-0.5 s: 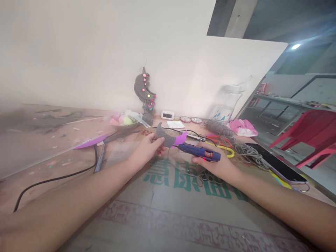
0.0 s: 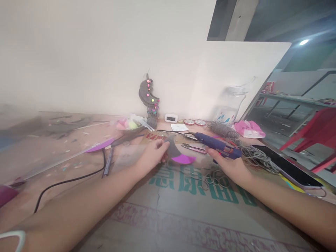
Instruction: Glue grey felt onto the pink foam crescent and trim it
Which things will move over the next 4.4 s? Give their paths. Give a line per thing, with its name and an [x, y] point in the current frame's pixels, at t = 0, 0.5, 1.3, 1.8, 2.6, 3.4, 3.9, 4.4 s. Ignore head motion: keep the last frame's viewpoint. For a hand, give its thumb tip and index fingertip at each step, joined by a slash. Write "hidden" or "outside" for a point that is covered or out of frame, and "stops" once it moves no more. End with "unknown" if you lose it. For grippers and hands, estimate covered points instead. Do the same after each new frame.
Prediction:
pink foam crescent partly covered in grey: [177, 155] [180, 164] stops
blue hot glue gun: [217, 146] [209, 147] [205, 149] [205, 150] [204, 150] [204, 151] [204, 151] [201, 147]
left hand: [171, 143]/[167, 152] [165, 148]/[156, 155] [137, 122]/[145, 120] [120, 123]/[128, 120] [121, 122]/[128, 118] unknown
right hand: [206, 148]/[207, 149] [202, 151]/[201, 145] [199, 153]/[198, 148] [199, 154]/[196, 148] [198, 154]/[196, 148] [197, 155]/[197, 148] [198, 155]/[197, 148] [196, 152]/[195, 146]

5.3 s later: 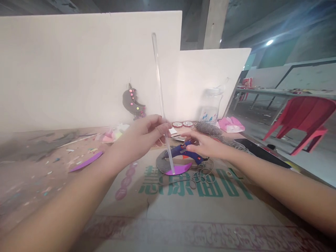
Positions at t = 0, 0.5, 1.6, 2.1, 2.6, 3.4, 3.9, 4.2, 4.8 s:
pink foam crescent partly covered in grey: [168, 168] [168, 168] [168, 168] [168, 168] [168, 168] [169, 168] [156, 159] [160, 149] [162, 150]
blue hot glue gun: [186, 150] [187, 150] [188, 149] [187, 149] [189, 148] [194, 143] [197, 145] [192, 158] [190, 157]
long translucent glue stick: [162, 105] [227, 81] [243, 102] [231, 116] [267, 143] [255, 150] [252, 160] [248, 168] [244, 166]
left hand: [171, 125]/[170, 132] [211, 119]/[209, 125] [182, 154]/[182, 149] [182, 154]/[181, 152] unknown
right hand: [186, 147]/[180, 135] [195, 138]/[198, 149] [195, 136]/[200, 138] [194, 137]/[199, 139] [185, 158]/[189, 158] [189, 152]/[190, 152] [192, 151]/[190, 153] [187, 164]/[189, 162] [186, 163]/[192, 163]

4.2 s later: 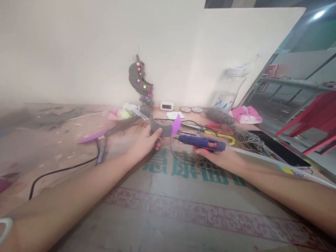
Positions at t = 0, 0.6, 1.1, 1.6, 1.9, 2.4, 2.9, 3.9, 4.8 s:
long translucent glue stick: [268, 160] [260, 157] [258, 158] [257, 158] [258, 159] [258, 158] [259, 158] [263, 155] [266, 154]
right hand: [194, 149]/[196, 147] [194, 147]/[199, 149] [192, 149]/[199, 149] [192, 149]/[197, 149] [192, 150]/[197, 149] [192, 150]/[198, 150] [192, 148]/[199, 149] [194, 144]/[203, 145] [196, 142]/[200, 137]

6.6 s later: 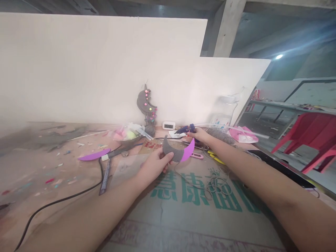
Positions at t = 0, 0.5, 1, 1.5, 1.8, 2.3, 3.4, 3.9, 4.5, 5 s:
pink foam crescent partly covered in grey: [177, 155] [177, 153] [176, 152] [171, 147] [174, 154] [180, 163] [180, 162] [181, 164] [184, 170] [181, 166]
loose grey yarn: [217, 185] [217, 185] [217, 185] [220, 192] hidden hidden [218, 180] [218, 170] [218, 175] hidden
left hand: [175, 153]/[171, 157] [175, 155]/[172, 158] [175, 153]/[171, 156] [172, 150]/[169, 153] [172, 154]/[168, 148] [182, 172]/[177, 163] [176, 160]/[175, 157] [177, 162]/[176, 159] [179, 166]/[178, 162] [178, 160]/[178, 147]

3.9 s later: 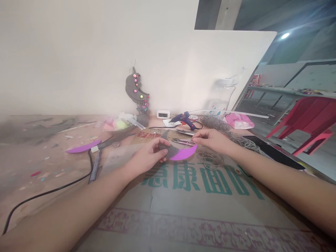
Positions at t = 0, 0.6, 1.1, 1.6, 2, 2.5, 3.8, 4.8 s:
pink foam crescent partly covered in grey: [173, 152] [176, 158] [173, 154] [174, 156] [175, 152] [173, 145] [176, 147] [177, 145]
left hand: [169, 150]/[169, 147] [171, 154]/[170, 150] [169, 148]/[170, 135] [172, 150]/[172, 142] [170, 149]/[169, 147] [168, 145]/[166, 139] [176, 156]/[170, 142] [167, 142]/[163, 131]
right hand: [192, 140]/[193, 143] [194, 138]/[189, 131] [186, 147]/[179, 143] [182, 152]/[183, 154] [186, 149]/[183, 145] [191, 138]/[191, 136] [186, 144]/[188, 155] [187, 143]/[191, 159]

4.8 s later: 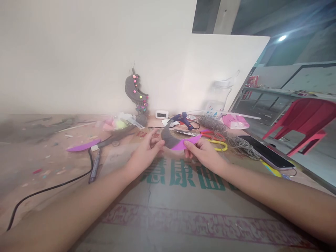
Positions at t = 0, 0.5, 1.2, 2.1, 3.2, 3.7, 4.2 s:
pink foam crescent partly covered in grey: [174, 143] [169, 148] [170, 155] [168, 146] [165, 147] stops
left hand: [165, 141]/[161, 130] [162, 137]/[160, 146] [165, 140]/[163, 147] [159, 136]/[158, 142] [163, 139]/[159, 150] [164, 139]/[156, 148] [163, 139]/[157, 148]
right hand: [183, 142]/[187, 157] [190, 140]/[189, 150] [179, 152]/[181, 153] [189, 150]/[183, 140] [182, 150]/[182, 150] [190, 128]/[191, 119] [181, 123]/[184, 119]

